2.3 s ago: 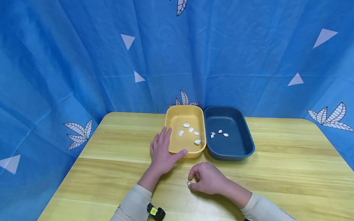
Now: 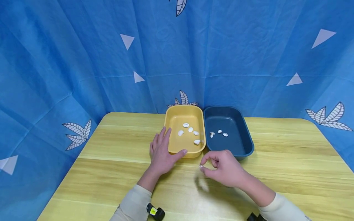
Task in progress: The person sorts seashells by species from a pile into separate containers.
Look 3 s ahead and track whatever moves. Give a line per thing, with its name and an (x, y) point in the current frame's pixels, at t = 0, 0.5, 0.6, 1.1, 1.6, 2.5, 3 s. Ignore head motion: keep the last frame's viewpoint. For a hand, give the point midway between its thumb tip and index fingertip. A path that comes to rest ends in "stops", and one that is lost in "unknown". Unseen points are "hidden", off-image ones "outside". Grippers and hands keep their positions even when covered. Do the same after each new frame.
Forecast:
small white seashell: (201, 166) (210, 144) (212, 140) (219, 130) (220, 126) hidden hidden
right hand: (202, 167) (212, 145) (214, 141) (220, 131) (222, 127) (223, 126) (225, 126)

